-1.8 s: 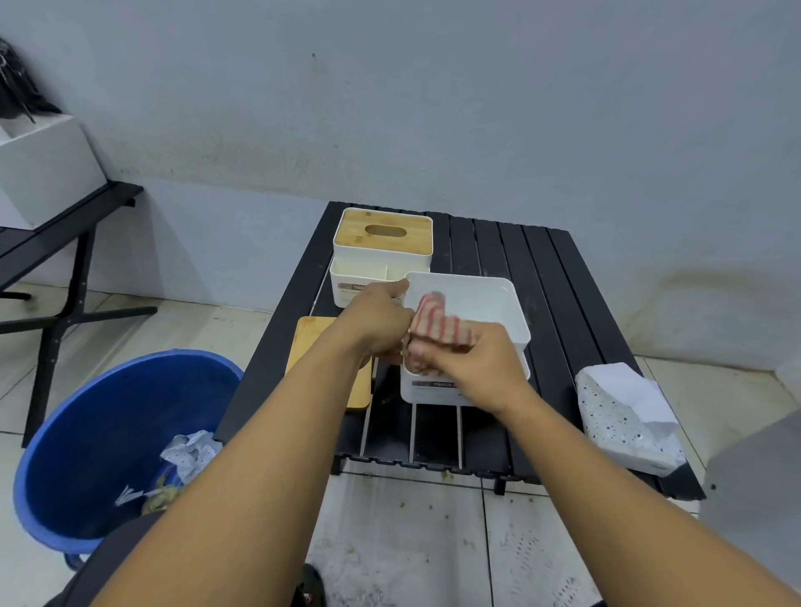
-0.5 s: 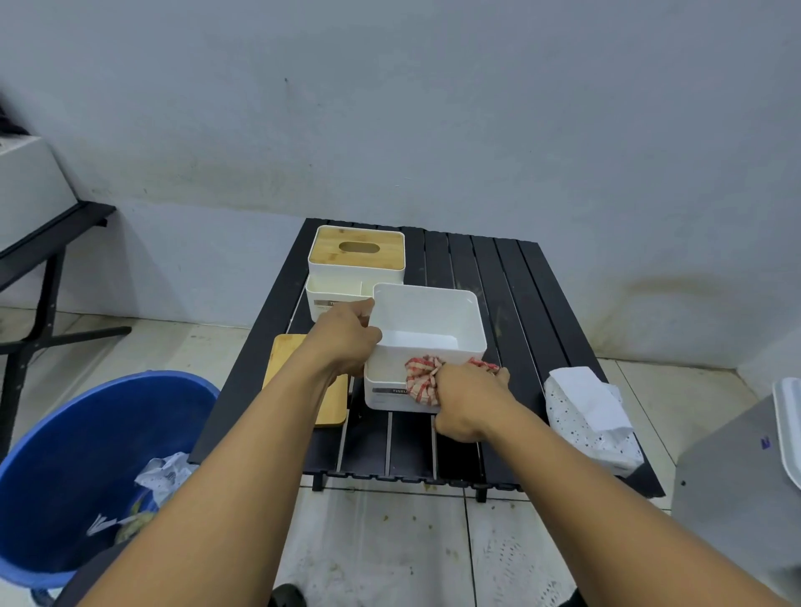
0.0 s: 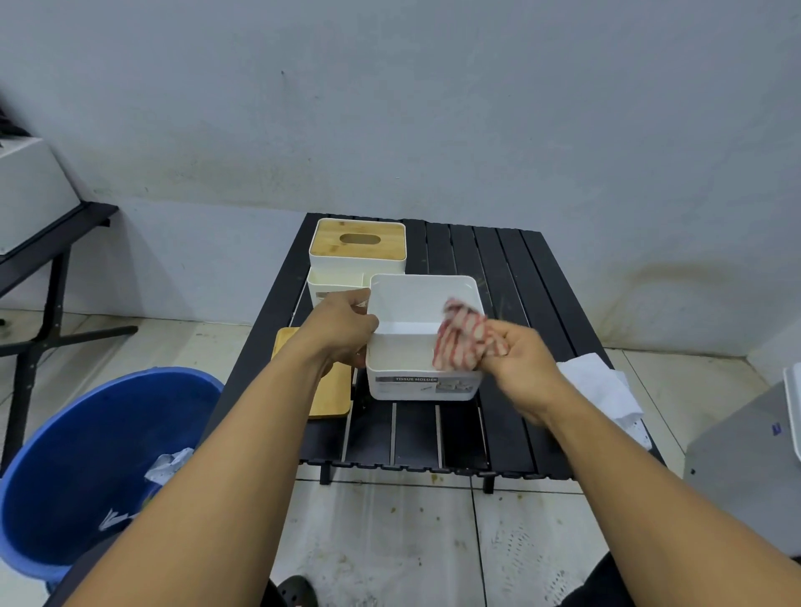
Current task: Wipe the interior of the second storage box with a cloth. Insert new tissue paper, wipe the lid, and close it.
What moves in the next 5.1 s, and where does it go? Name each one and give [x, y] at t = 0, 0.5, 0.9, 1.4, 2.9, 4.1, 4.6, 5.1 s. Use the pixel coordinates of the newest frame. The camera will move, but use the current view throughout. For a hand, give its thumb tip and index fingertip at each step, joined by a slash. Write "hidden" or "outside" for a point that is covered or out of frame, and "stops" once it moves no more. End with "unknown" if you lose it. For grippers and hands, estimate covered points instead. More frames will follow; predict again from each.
red checkered cloth: [462, 338] [398, 379] [480, 434] [470, 407] hidden [515, 431] stops
white tissue pack: [607, 398] [607, 398] [607, 398] [607, 398] [607, 398] [578, 394] [553, 300] [403, 292]
left hand: [368, 324]/[376, 296] [378, 321]/[383, 291] [379, 325]/[382, 291] [369, 322]/[370, 287] [352, 324]/[383, 312] [368, 320]/[365, 295] [369, 318]/[368, 296] [326, 294]/[322, 274]
right hand: [460, 357]/[452, 342] [385, 446]/[365, 416] [461, 431]/[477, 435] [458, 435]/[466, 428] [493, 347]/[488, 336] [545, 400]/[586, 362] [532, 325]/[556, 274] [423, 323]/[392, 289]

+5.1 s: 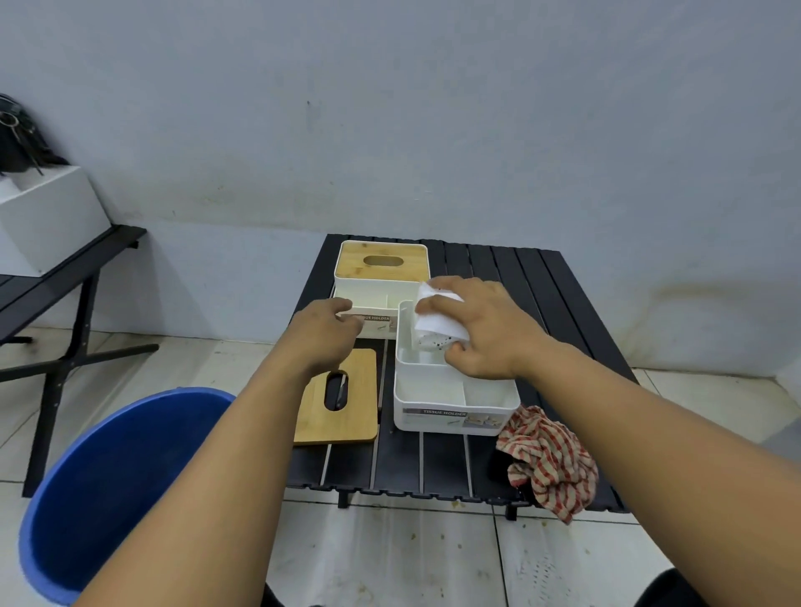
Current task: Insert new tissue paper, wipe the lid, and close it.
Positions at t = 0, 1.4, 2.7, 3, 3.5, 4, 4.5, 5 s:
red checkered cloth: [548, 459] [544, 441] [507, 258] [537, 299] [409, 380] [534, 330] [415, 355] [545, 302]
slotted wooden lid: [337, 394] [352, 348] [492, 330] [511, 348] [422, 275] [508, 320] [446, 272] [527, 344]
white tissue pack: [439, 318] [495, 342] stops
left hand: [355, 317]/[349, 297] [376, 312]/[335, 284] [461, 297]/[517, 294] [500, 317]/[525, 328] [377, 269]/[414, 300] [452, 285]/[501, 282] [397, 267]/[415, 309] [513, 310]/[542, 314]
right hand: [453, 347]/[421, 312] [558, 414]/[529, 401] [497, 238]/[509, 247] [534, 238]/[532, 257] [394, 315]/[388, 313] [530, 248]/[526, 269] [406, 288]/[410, 307] [547, 230]/[542, 257]

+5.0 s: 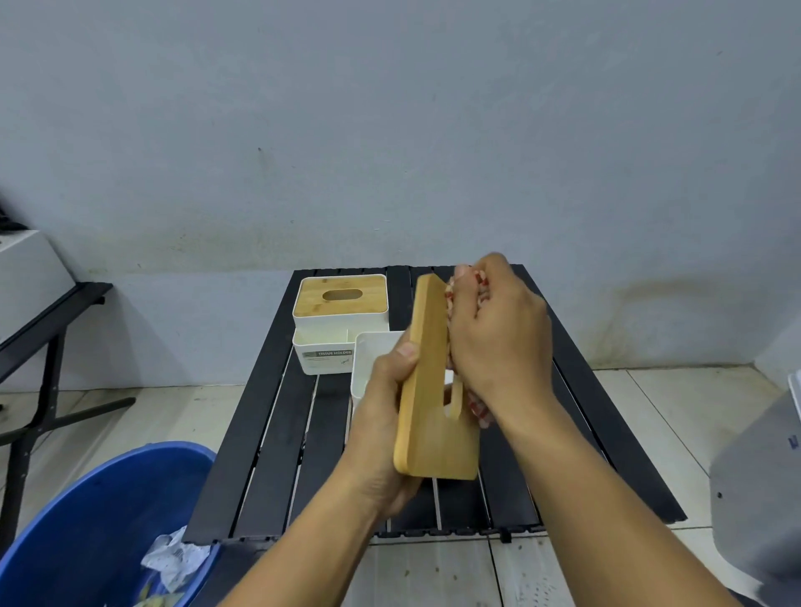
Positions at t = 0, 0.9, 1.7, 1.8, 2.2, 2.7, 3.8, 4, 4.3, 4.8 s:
red checkered cloth: [468, 332] [415, 383] [466, 303] [462, 298] [488, 302] [347, 366] [551, 297] [417, 303] [489, 283] [473, 301]
slotted wooden lid: [436, 382] [363, 327] [438, 362] [449, 372] [433, 363] [390, 325] [375, 326] [374, 347] [407, 325] [370, 376]
left hand: [430, 345]/[464, 344] [342, 288]/[301, 286] [387, 324]/[420, 309] [402, 331]/[433, 314] [384, 321]/[417, 307] [308, 306]/[377, 308] [387, 325]/[383, 303] [397, 356]/[420, 355] [401, 343]/[419, 312] [377, 344]/[399, 356]
right hand: [464, 262]/[465, 287] [374, 361]/[388, 347] [476, 283]/[484, 282] [463, 280]/[475, 276] [488, 274]/[484, 260] [329, 371]/[332, 360] [566, 220]/[554, 233] [395, 267]/[394, 268] [491, 244]/[487, 251] [496, 238]/[477, 241]

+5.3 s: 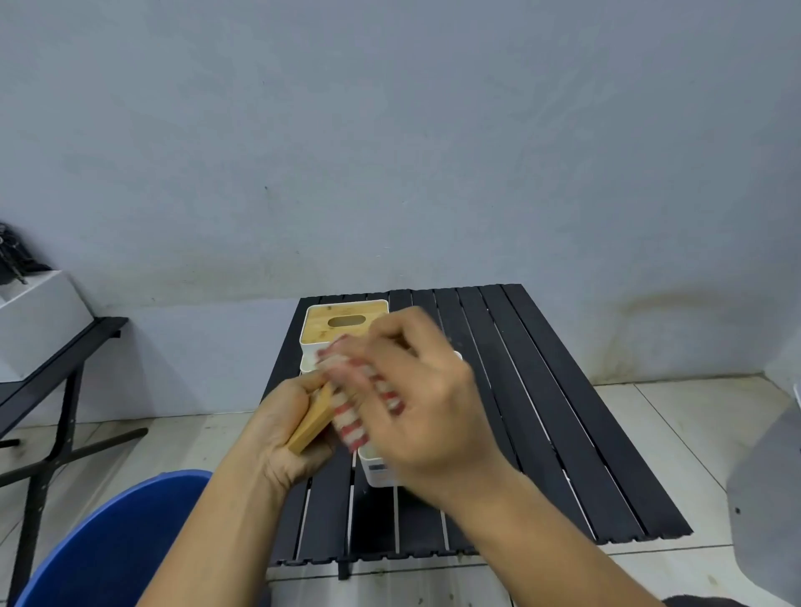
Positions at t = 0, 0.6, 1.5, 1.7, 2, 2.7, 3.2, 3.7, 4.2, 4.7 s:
red checkered cloth: [357, 394] [378, 377] [502, 337] [473, 348] [408, 359] [465, 378] [534, 461] [503, 448] stops
slotted wooden lid: [315, 415] [349, 381] [407, 339] [418, 361] [417, 350] [418, 382] [341, 351] [376, 370] [421, 370] [410, 384]
left hand: [345, 368]/[355, 375] [357, 366]/[357, 356] [381, 365]/[388, 340] [401, 373]/[421, 361] [391, 379]/[400, 385] [370, 336]/[408, 346] [271, 320]/[309, 328] [321, 328]/[357, 339] [302, 330]/[318, 344] [303, 339]/[317, 343]
right hand: [346, 356]/[338, 348] [388, 345]/[387, 337] [527, 276]/[524, 276] [457, 299]/[449, 308] [409, 316]/[407, 315] [458, 323]/[456, 312] [521, 403]/[521, 400] [367, 420]/[377, 368] [392, 404]/[392, 367] [380, 417]/[381, 384]

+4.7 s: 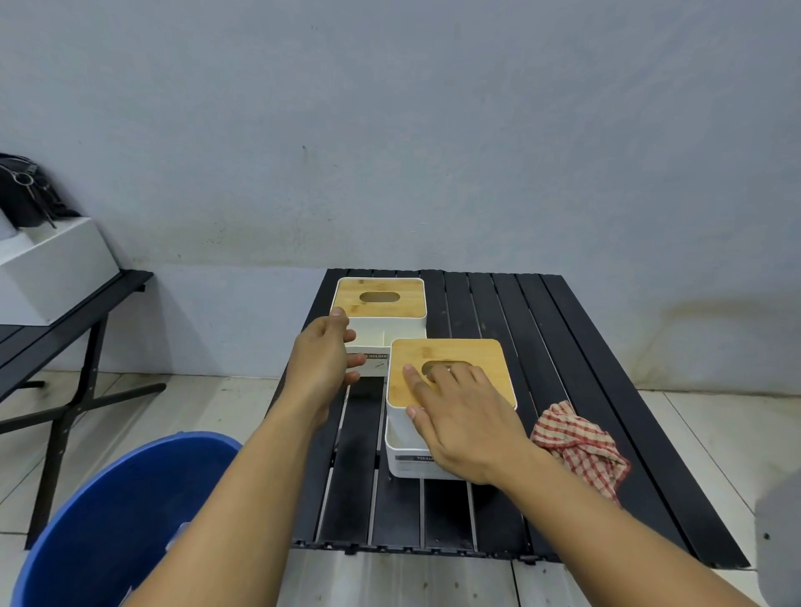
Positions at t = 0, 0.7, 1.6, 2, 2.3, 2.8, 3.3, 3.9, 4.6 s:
white storage box: [438, 419] [496, 367] stops
slotted wooden lid: [449, 372] [499, 329] stops
cream box with wooden lid: [379, 323] [379, 333] [375, 354] stops
left hand: [338, 312]/[352, 318] [401, 404]/[404, 352] [411, 411]/[407, 368] [414, 404]/[408, 370] [396, 353]/[394, 325] [424, 326]/[380, 353] [414, 327]/[374, 351] [387, 349]/[382, 357] [389, 382]/[393, 389]
right hand: [415, 403]/[416, 368] [468, 352]/[462, 326] [517, 335]/[479, 324] [533, 307]/[502, 305] [545, 331]/[502, 311] [547, 385]/[508, 368] [540, 380]/[507, 372] [526, 400]/[501, 372] [519, 412]/[499, 375]

